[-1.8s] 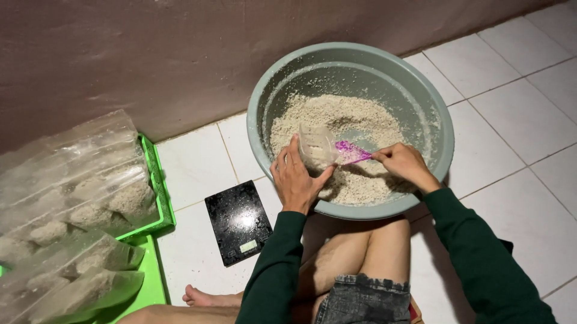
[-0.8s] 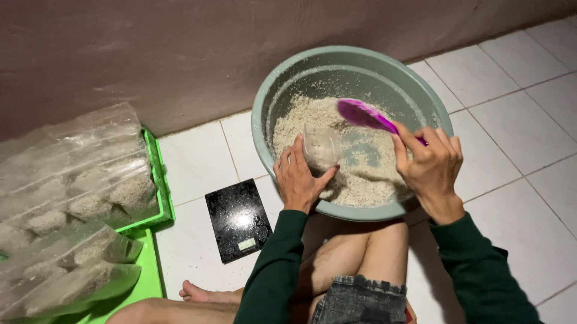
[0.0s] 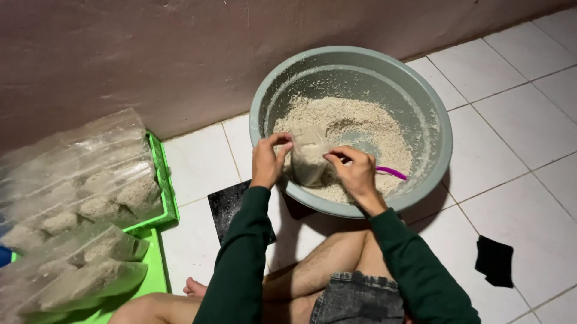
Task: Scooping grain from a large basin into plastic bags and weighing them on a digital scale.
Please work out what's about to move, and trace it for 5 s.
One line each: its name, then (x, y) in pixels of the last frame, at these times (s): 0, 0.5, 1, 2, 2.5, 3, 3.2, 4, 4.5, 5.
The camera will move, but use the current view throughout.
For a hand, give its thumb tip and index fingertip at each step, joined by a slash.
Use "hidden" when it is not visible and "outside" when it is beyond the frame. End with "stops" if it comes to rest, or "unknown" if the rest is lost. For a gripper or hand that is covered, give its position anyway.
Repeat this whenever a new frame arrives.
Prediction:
clear zip bag of grain: (308, 157) (264, 144) (223, 209) (245, 203) (246, 201) (250, 201) (250, 202) (238, 195) (229, 200) (231, 200)
left hand: (292, 149)/(291, 140) (241, 135)/(237, 135) (209, 211)/(209, 206) (228, 226)/(226, 206) (204, 216)/(197, 190) (217, 228)/(219, 211) (215, 228)/(214, 207) (240, 224)/(215, 181) (238, 210)/(224, 189) (229, 201)/(225, 196)
right hand: (326, 160)/(328, 157) (292, 131)/(299, 134) (246, 194)/(244, 196) (257, 211)/(252, 198) (265, 201)/(261, 185) (267, 202)/(263, 191) (269, 202)/(263, 191) (256, 209)/(255, 178) (238, 212)/(234, 189) (238, 196)/(240, 191)

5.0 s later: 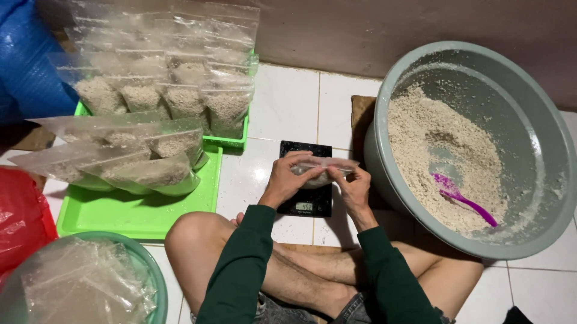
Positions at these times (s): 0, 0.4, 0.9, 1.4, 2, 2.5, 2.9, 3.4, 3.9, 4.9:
clear zip bag of grain: (320, 170) (318, 165) (319, 164) (318, 165) (318, 168) (321, 169) (322, 169) (323, 169) (322, 168) (303, 170)
left hand: (320, 171)/(315, 163) (308, 159)/(307, 155) (309, 159)/(308, 158) (313, 162)/(312, 163) (315, 167)/(313, 165) (319, 169)/(314, 169) (319, 169)/(315, 168) (320, 168)/(316, 166) (317, 167)/(313, 164) (294, 157)/(289, 154)
right hand: (329, 170)/(332, 166) (328, 161)/(332, 160) (315, 163)/(321, 159) (313, 165)/(320, 160) (317, 166)/(322, 161) (325, 171)/(330, 165) (327, 171)/(330, 165) (333, 169)/(336, 167) (337, 169)/(341, 167) (323, 166)/(325, 165)

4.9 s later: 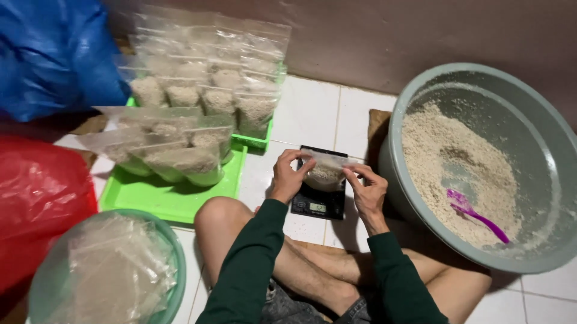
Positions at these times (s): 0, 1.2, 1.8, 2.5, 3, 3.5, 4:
clear zip bag of grain: (325, 170) (107, 170) (120, 165) (115, 173) stops
empty clear zip bag: hidden hidden hidden (105, 252) (110, 251) (124, 217) (325, 173)
left hand: (316, 162)/(311, 159) (146, 180)/(83, 179) (152, 183)/(90, 172) (113, 251)/(56, 249) (140, 286)/(89, 243) (159, 240)/(93, 191) (323, 201)/(316, 140)
right hand: (342, 171)/(345, 170) (170, 180)/(164, 166) (295, 210)/(292, 200) (308, 222)/(304, 212) (305, 221)/(300, 210) (303, 228)/(298, 218) (335, 221)/(339, 205)

